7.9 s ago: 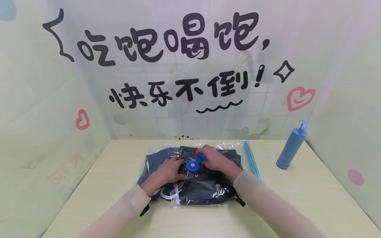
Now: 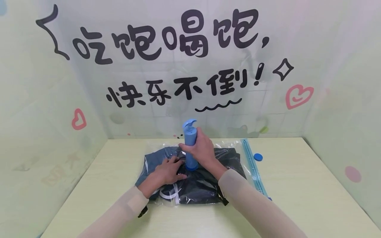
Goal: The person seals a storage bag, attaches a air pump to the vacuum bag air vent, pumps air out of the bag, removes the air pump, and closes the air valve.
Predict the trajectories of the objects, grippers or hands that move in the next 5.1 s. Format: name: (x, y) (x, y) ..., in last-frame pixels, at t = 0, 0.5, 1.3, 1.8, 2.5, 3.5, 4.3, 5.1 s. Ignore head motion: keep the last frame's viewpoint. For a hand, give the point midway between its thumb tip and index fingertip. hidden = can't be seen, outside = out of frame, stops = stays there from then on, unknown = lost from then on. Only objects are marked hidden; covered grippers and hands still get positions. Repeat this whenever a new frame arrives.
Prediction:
right hand: (181, 138) (180, 133) (184, 134) (184, 134) (185, 132) (185, 136) (182, 136) (183, 140)

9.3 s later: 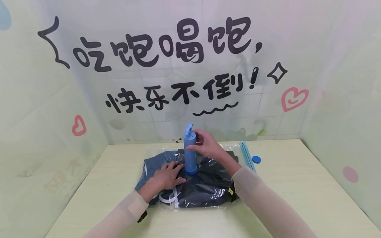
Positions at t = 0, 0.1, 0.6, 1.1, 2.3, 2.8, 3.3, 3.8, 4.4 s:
right hand: (181, 141) (181, 141) (181, 141) (180, 138) (180, 140) (183, 139) (183, 139) (182, 130) (183, 131)

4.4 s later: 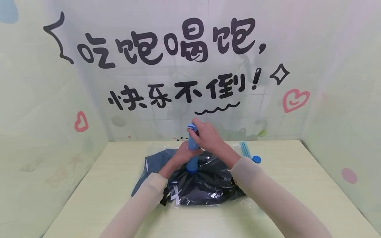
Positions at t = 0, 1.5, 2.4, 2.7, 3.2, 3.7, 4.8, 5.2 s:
right hand: (186, 130) (189, 126) (190, 130) (191, 119) (192, 113) (189, 128) (190, 116) (190, 109)

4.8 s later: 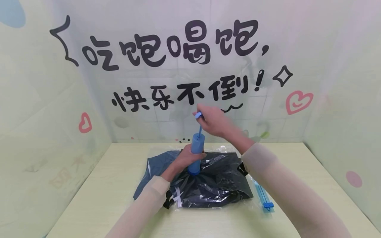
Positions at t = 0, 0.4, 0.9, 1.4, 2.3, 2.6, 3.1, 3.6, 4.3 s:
right hand: (192, 117) (192, 110) (190, 124) (189, 133) (191, 107) (190, 112) (189, 131) (189, 134) (190, 119)

